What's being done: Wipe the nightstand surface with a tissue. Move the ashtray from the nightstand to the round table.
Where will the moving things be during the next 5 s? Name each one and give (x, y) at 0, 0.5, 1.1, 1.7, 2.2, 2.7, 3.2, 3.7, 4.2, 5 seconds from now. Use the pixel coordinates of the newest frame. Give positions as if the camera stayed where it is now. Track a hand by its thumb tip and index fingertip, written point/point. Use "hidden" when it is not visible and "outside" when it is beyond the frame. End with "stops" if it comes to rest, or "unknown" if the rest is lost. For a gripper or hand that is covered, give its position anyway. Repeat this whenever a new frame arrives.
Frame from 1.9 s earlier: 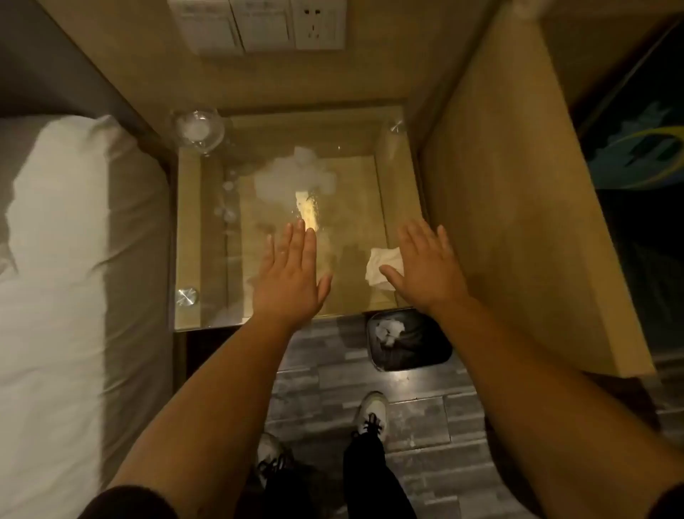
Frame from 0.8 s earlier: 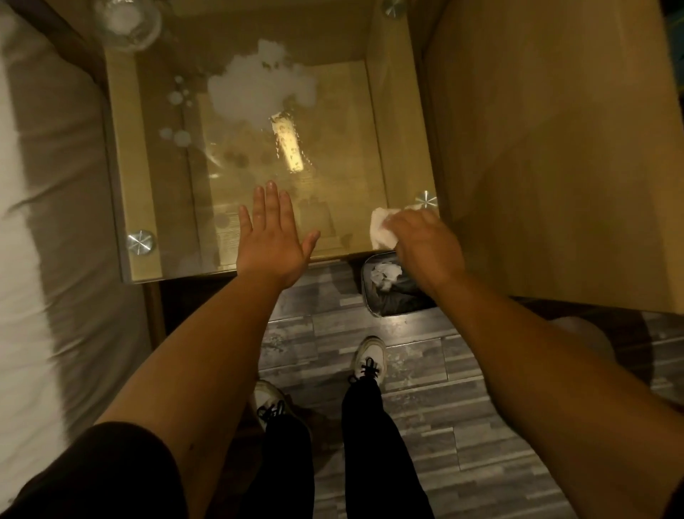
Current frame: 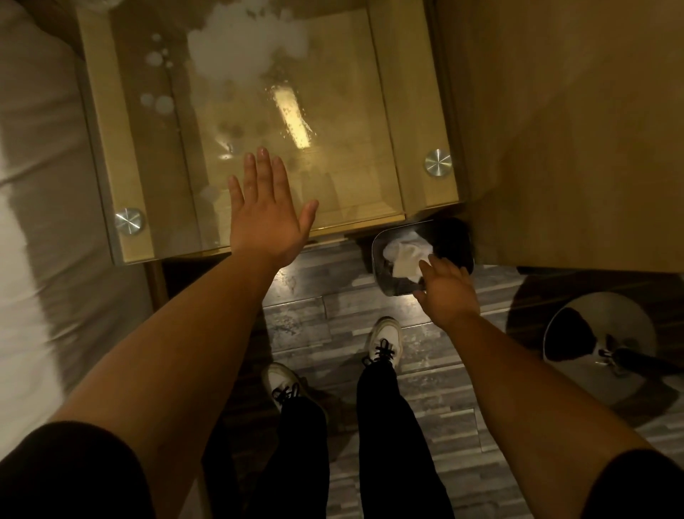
clear glass ashtray: (99, 2) (99, 2) (99, 2) (99, 2) (99, 2) outside (181, 51) (252, 164) (634, 386) outside
left hand: (312, 196)/(272, 158) (311, 196)/(271, 157) (166, 197)/(113, 146) (87, 92)/(30, 38) (103, 17)/outside (112, 2)/outside (175, 78)/(120, 16) (243, 219)/(189, 98) (652, 499)/(672, 357) outside
right hand: (416, 290)/(422, 261) (412, 280)/(416, 266) (217, 188)/(237, 122) (119, 67)/outside (120, 11)/outside (114, 13)/outside (173, 86)/(202, 6) (202, 224)/(266, 113) (617, 488)/outside outside

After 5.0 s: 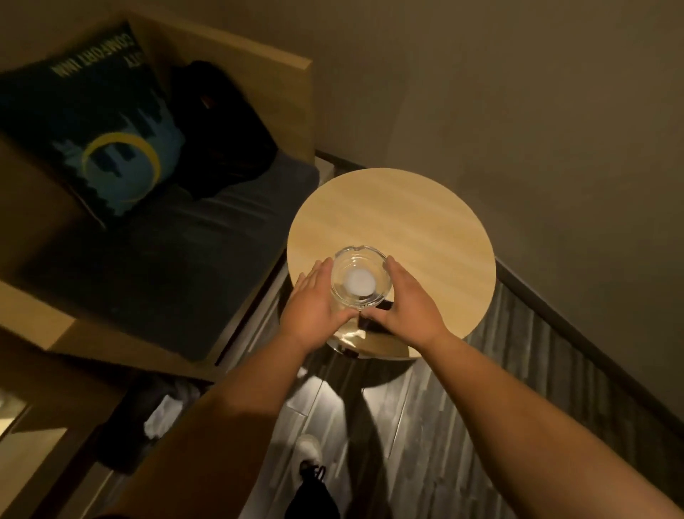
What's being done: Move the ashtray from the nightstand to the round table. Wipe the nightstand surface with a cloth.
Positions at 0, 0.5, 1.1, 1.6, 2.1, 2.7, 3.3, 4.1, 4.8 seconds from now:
clear glass ashtray: (360, 277) (380, 261) (378, 263) (375, 261) (375, 261) (375, 261) (375, 261) hidden hidden
folded dark blue cloth: (374, 320) (374, 320) (374, 320) (374, 320) (396, 321) (358, 388) outside outside outside
left hand: (362, 307)/(331, 256) (381, 277)/(359, 237) (378, 278)/(359, 241) (372, 280)/(359, 245) (415, 358)/(403, 307) (345, 392)/(349, 360) outside outside outside
right hand: (359, 310)/(387, 255) (376, 279)/(404, 244) (378, 282)/(403, 246) (404, 279)/(419, 249) (446, 320)/(453, 291) (400, 353)/(398, 318) (9, 518)/outside outside outside

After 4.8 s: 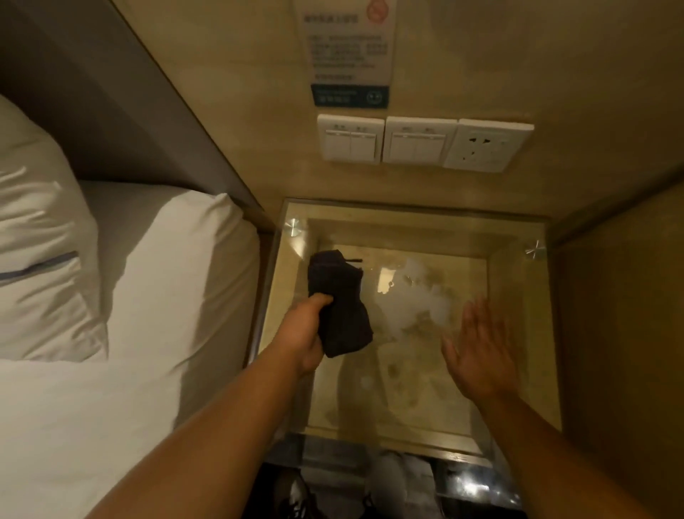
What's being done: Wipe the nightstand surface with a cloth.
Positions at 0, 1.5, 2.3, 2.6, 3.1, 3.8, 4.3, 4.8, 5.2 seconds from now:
folded dark blue cloth: (339, 303) (315, 233) (295, 399) (288, 442) (301, 335) (366, 231) (337, 395) (329, 461) (353, 386)
left hand: (332, 297)/(340, 296) (319, 252)/(324, 226) (294, 433)/(304, 396) (285, 474)/(297, 438) (274, 322)/(286, 313) (373, 250)/(377, 225) (343, 429)/(347, 390) (336, 494)/(342, 458) (334, 367)/(349, 366)
right hand: (445, 334)/(470, 304) (448, 338)/(472, 306) (449, 334)/(473, 302) (449, 335)/(473, 303) (450, 336)/(472, 305) (451, 338)/(472, 306) (449, 336)/(473, 303) (454, 340)/(478, 307) (472, 351)/(494, 320)

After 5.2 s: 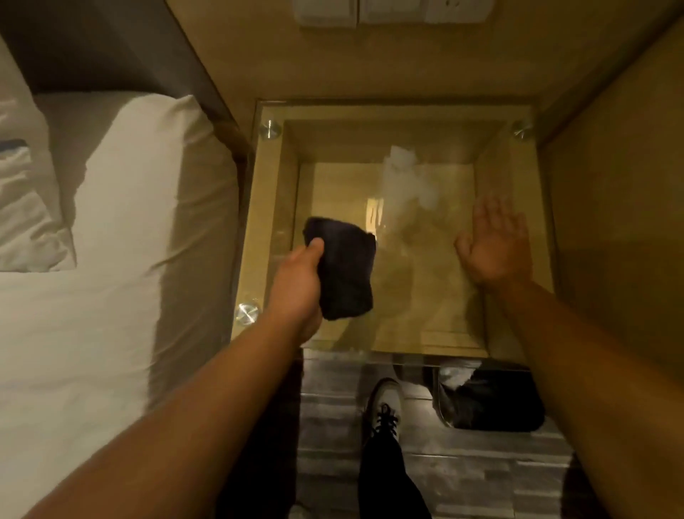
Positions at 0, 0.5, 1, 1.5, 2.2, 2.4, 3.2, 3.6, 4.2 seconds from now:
folded dark blue cloth: (342, 268) (401, 112) (381, 218) (367, 343) (385, 323) (424, 123) (414, 272) (398, 345) (416, 258)
left hand: (320, 241)/(335, 240) (409, 126)/(415, 99) (391, 242)/(394, 213) (380, 372)/(383, 334) (371, 284)/(392, 291) (423, 127)/(426, 125) (421, 296)/(434, 264) (403, 374)/(418, 338) (401, 228)/(422, 235)
right hand: (462, 231)/(482, 203) (460, 236)/(478, 206) (460, 236)/(476, 206) (480, 242)/(497, 213) (492, 258)/(510, 233) (492, 260)/(508, 236) (500, 264)/(507, 232) (513, 280)/(525, 249) (518, 299)/(530, 268)

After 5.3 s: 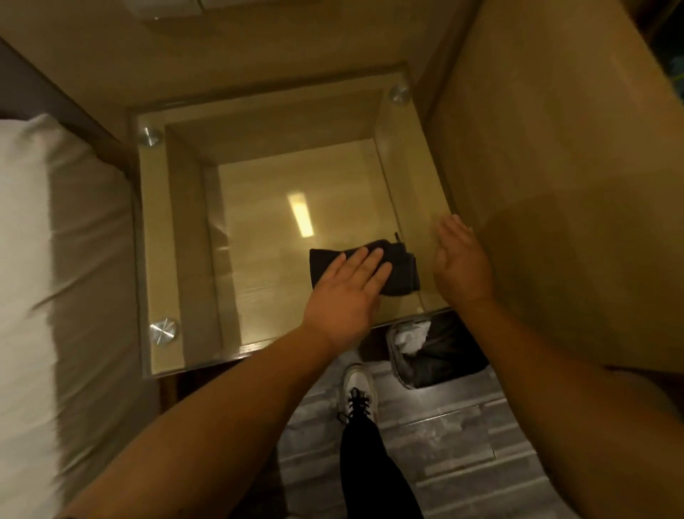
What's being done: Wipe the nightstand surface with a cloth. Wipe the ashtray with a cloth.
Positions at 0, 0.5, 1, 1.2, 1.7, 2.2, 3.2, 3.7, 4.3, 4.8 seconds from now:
folded dark blue cloth: (364, 269) (349, 311) (346, 336) (358, 421) outside outside outside outside outside outside
left hand: (377, 296)/(384, 263) (374, 341)/(374, 294) (312, 355)/(337, 318) (305, 421)/(330, 390) outside outside outside outside outside outside
right hand: (442, 247)/(436, 220) (379, 353)/(383, 304) (382, 355)/(361, 325) (391, 427)/(372, 398) outside outside outside outside outside outside

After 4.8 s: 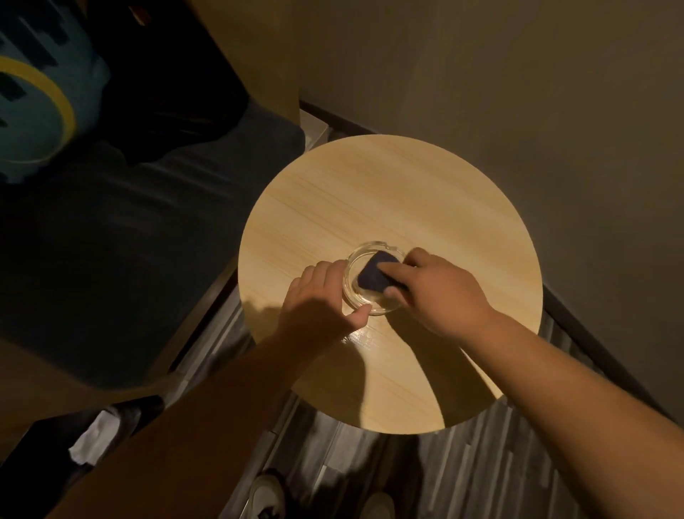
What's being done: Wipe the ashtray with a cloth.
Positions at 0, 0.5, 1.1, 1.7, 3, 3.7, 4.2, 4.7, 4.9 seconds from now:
folded dark blue cloth: (377, 273) (364, 277) (374, 300) (360, 272) (378, 286) (379, 275) (380, 290) (393, 258) (454, 301)
right hand: (387, 285)/(379, 261) (370, 288)/(365, 260) (374, 300)/(378, 292) (368, 281)/(370, 268) (384, 287)/(387, 283) (387, 286)/(389, 278) (389, 294)/(391, 287) (399, 266)/(398, 257) (454, 265)/(449, 280)

